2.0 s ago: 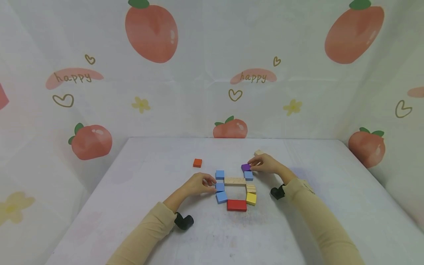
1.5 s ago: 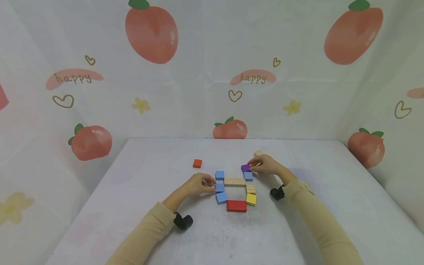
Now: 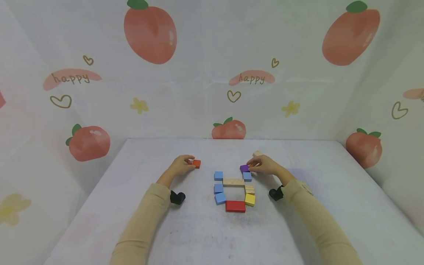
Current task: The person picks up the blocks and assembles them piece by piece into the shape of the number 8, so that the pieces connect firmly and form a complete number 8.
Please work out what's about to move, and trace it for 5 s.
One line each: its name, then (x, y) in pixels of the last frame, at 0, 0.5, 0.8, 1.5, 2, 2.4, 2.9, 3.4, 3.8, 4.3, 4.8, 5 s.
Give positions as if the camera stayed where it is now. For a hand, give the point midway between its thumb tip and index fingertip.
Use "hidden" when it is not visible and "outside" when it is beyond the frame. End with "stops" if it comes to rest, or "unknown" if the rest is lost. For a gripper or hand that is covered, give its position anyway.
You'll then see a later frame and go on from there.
small orange block: (196, 164) (196, 163) (197, 163) (200, 162) (208, 163) (214, 165) (219, 166) stops
left hand: (192, 164) (191, 163) (191, 162) (194, 161) (203, 162) (210, 164) (217, 165) stops

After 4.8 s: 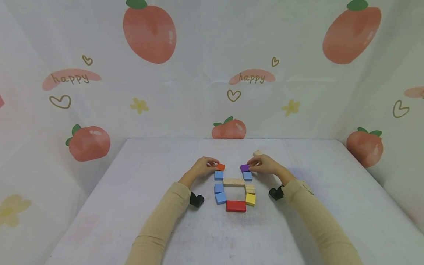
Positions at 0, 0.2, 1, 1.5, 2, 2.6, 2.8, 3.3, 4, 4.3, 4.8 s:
right hand: (247, 168) (246, 169) (247, 168) (247, 168) (246, 168) (251, 165) (255, 161) (263, 156) (264, 158) stops

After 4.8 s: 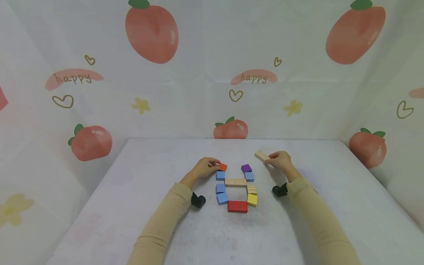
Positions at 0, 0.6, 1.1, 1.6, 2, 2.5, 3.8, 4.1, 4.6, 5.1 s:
plain wooden rectangular block: (262, 156) (261, 156) (258, 156) (252, 156) (247, 157) (242, 157) (235, 160) (234, 160) stops
right hand: (266, 160) (265, 159) (262, 158) (257, 158) (251, 159) (246, 159) (239, 161) stops

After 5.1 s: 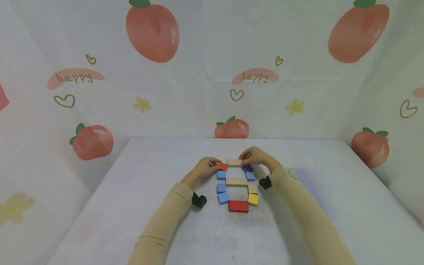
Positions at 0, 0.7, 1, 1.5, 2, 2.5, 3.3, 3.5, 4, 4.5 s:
right hand: (238, 162) (238, 162) (238, 162) (245, 162) (247, 168) (248, 168) (248, 168) (248, 168) (246, 166) (239, 162)

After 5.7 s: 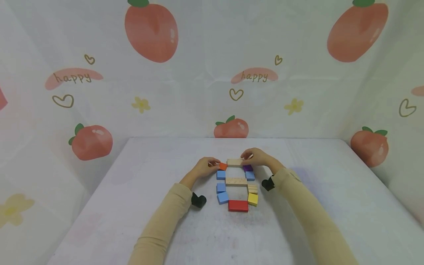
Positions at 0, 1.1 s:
right hand: (240, 162) (248, 167)

